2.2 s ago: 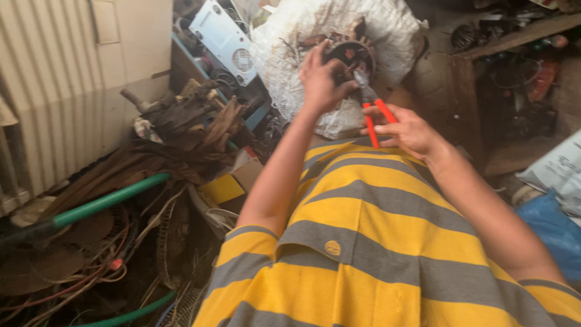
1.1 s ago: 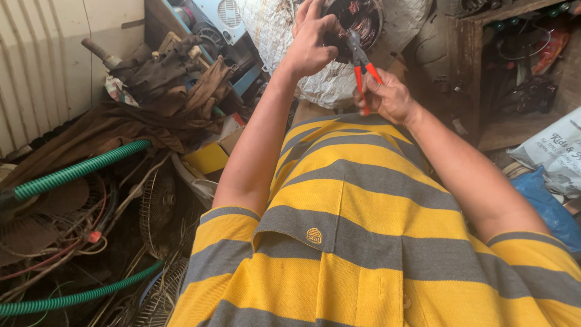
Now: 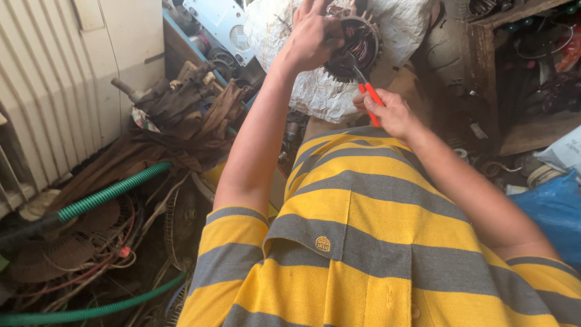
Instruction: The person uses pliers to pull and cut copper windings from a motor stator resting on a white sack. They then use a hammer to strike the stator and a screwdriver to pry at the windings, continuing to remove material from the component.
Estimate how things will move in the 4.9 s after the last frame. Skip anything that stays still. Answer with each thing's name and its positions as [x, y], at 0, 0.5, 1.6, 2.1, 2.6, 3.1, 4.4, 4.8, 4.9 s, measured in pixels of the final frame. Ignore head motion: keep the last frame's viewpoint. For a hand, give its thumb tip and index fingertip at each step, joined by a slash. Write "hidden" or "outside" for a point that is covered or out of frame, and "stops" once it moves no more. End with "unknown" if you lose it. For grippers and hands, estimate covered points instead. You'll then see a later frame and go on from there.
red-handled cutting pliers: [365, 86] [362, 90] [359, 88] [366, 79] [349, 18] [416, 30] [390, 71] [371, 32] [368, 30]
left hand: [340, 43]/[339, 38] [323, 66]/[315, 63] [338, 66]/[332, 58] [345, 72]/[336, 64] [338, 80]/[332, 74] [359, 57]/[354, 53] [353, 55]/[345, 59] [345, 54]/[339, 55] [344, 54]/[339, 54]
right hand: [364, 97]/[354, 98] [365, 100]/[353, 102] [369, 96]/[359, 106] [373, 94]/[370, 102] [344, 57]/[359, 32] [383, 58]/[406, 47] [382, 87]/[390, 98] [351, 56]/[372, 61] [351, 57]/[371, 59]

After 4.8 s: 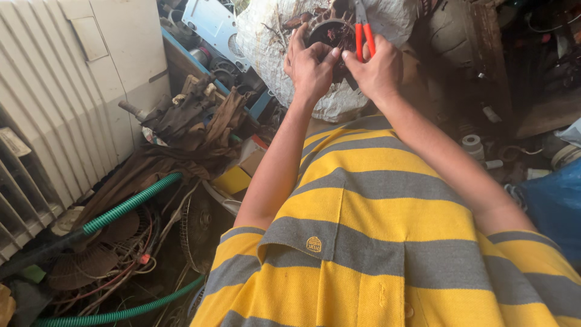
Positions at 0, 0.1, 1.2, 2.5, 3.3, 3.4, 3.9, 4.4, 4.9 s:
red-handled cutting pliers: [362, 27] [358, 26] [367, 83] [372, 80] [376, 75] [393, 73] [356, 17] [406, 34] [404, 37]
left hand: [338, 52]/[333, 53] [338, 52]/[333, 53] [345, 75]/[338, 58] [343, 75]/[338, 63] [346, 79]/[333, 68] [346, 71]/[333, 64] [330, 54]/[322, 40] [331, 45]/[332, 31] [326, 47]/[327, 40]
right hand: [344, 54]/[366, 56] [345, 55]/[365, 54] [371, 98]/[364, 99] [381, 86]/[383, 99] [383, 89]/[389, 97] [386, 90]/[396, 87] [343, 59]/[363, 42] [376, 72]/[402, 68] [372, 65]/[399, 68]

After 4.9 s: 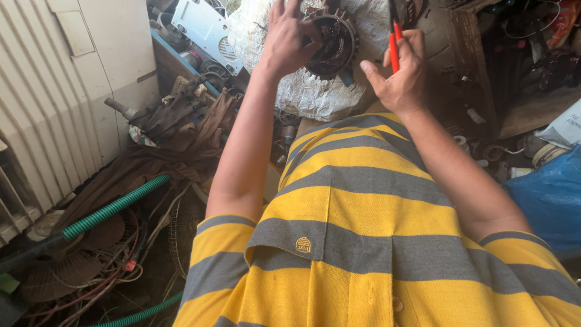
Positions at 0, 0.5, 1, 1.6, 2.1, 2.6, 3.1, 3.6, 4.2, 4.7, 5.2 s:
red-handled cutting pliers: [394, 36] [369, 48] outside outside outside outside [393, 61] [414, 44] [402, 60] [421, 36] [425, 66]
left hand: [318, 47]/[318, 40] [337, 69]/[337, 59] [285, 79]/[293, 66] [325, 74]/[310, 55] [331, 60]/[324, 58] [359, 65]/[340, 46] [349, 64]/[330, 50] [339, 51]/[324, 50] [335, 81]/[302, 24] unknown
right hand: [363, 64]/[389, 66] [345, 65]/[353, 63] outside [512, 33]/[541, 40] [340, 44]/[358, 19] [374, 14]/[401, 0] [397, 93]/[392, 89] [406, 75]/[408, 68] [402, 90]/[403, 88] [431, 67]/[429, 64] [423, 100]/[411, 75]

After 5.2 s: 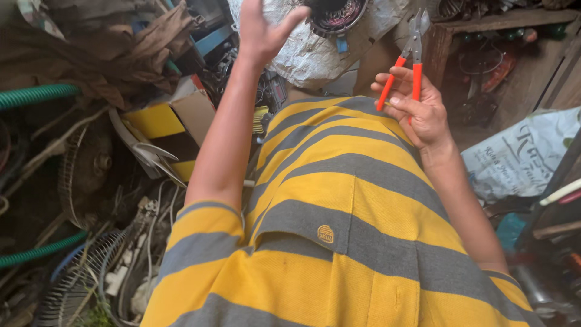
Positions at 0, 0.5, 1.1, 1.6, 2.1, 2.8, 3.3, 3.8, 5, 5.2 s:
red-handled cutting pliers: [409, 65] [342, 65] [324, 51] [332, 58] [372, 82] [419, 57] [357, 61] [336, 53] outside outside
right hand: [396, 98]/[394, 70] [350, 102]/[334, 69] [336, 63]/[313, 53] [338, 94]/[324, 74] [379, 123]/[363, 95] [398, 89]/[406, 94] [357, 84]/[350, 75] [339, 73]/[331, 72] [327, 22]/[352, 5] outside

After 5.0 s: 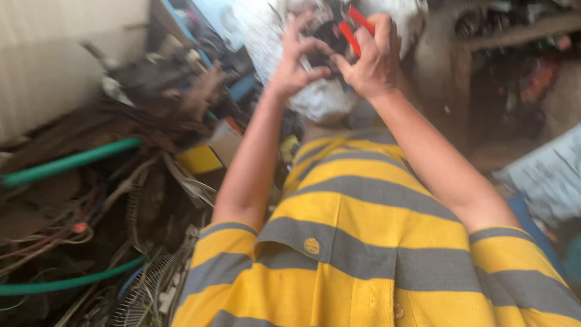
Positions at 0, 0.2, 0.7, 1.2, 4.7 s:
red-handled cutting pliers: [350, 25] [352, 9] [384, 66] [378, 92] [363, 101]
left hand: [331, 74]/[326, 48] [343, 66]/[331, 24] [350, 58]/[338, 49] [331, 76]/[329, 49] [342, 72]/[335, 77]
right hand: [337, 62]/[357, 46] [343, 36]/[355, 16] [377, 86]/[378, 80] [375, 110]/[372, 99] [364, 111]/[361, 120]

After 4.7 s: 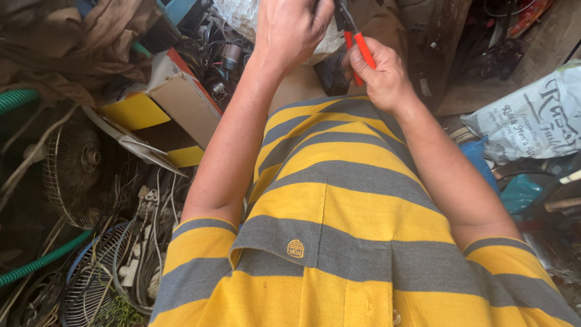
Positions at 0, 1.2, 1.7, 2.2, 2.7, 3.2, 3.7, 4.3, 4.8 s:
red-handled cutting pliers: [352, 38] [347, 43] [354, 28] [338, 42] outside outside [332, 56] [383, 43] [383, 35]
left hand: outside/[320, 2] outside/[316, 1] [316, 3]/[311, 0] [305, 12]/[298, 11] [301, 30]/[300, 7] outside outside [314, 12]/outside outside
right hand: [352, 53]/[347, 64] [358, 52]/[346, 71] [353, 52]/[361, 41] [342, 58]/[343, 74] [309, 2]/outside [342, 23]/outside [337, 99]/[328, 75] [367, 82]/[374, 73] [364, 72]/[374, 68]

